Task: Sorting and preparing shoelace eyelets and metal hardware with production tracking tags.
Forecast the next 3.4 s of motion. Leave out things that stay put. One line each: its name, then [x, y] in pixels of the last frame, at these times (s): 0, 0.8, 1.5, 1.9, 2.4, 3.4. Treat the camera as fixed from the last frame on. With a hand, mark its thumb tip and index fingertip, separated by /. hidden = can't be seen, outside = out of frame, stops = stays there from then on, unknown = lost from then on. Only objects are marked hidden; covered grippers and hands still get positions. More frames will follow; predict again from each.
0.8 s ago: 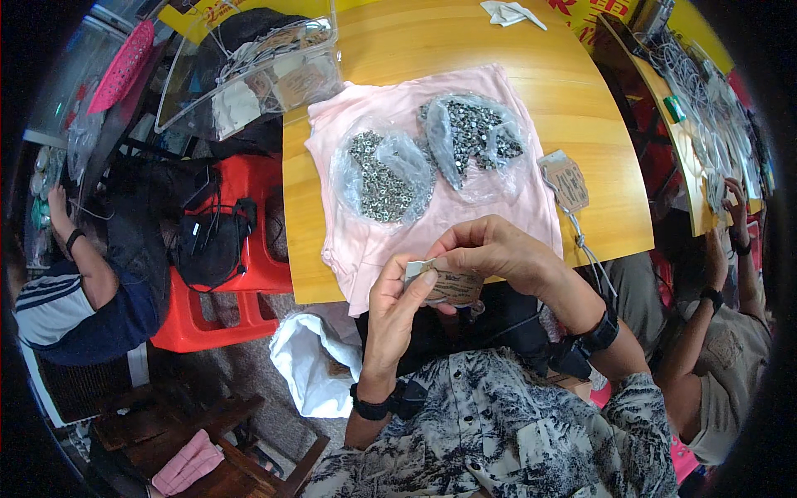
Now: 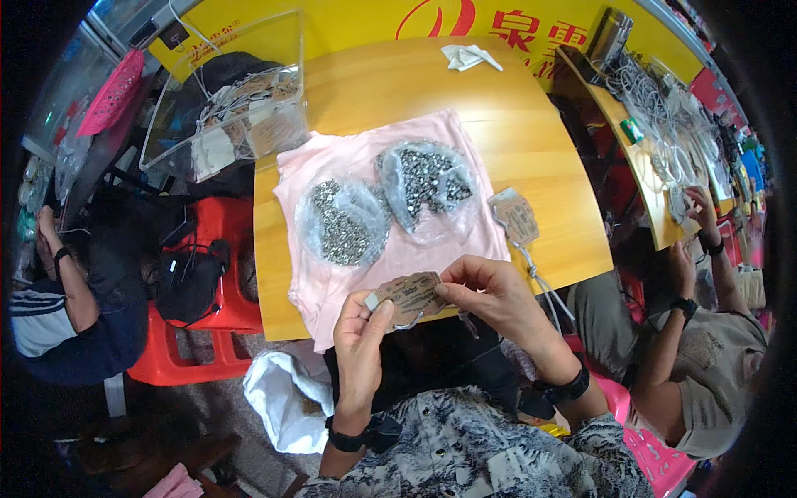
brown printed tag bundle with grey cord: [406, 298] [420, 287] [422, 289] [422, 287] [425, 282] [425, 281]
left hand: [386, 306]/[385, 289] [424, 320]/[432, 292] [434, 329]/[449, 295] [436, 324]/[448, 292] stops
right hand: [441, 289]/[441, 291] [455, 288]/[465, 283] [458, 273]/[466, 272] [454, 276]/[464, 272] [439, 226]/[438, 222] [463, 273]/[465, 268]

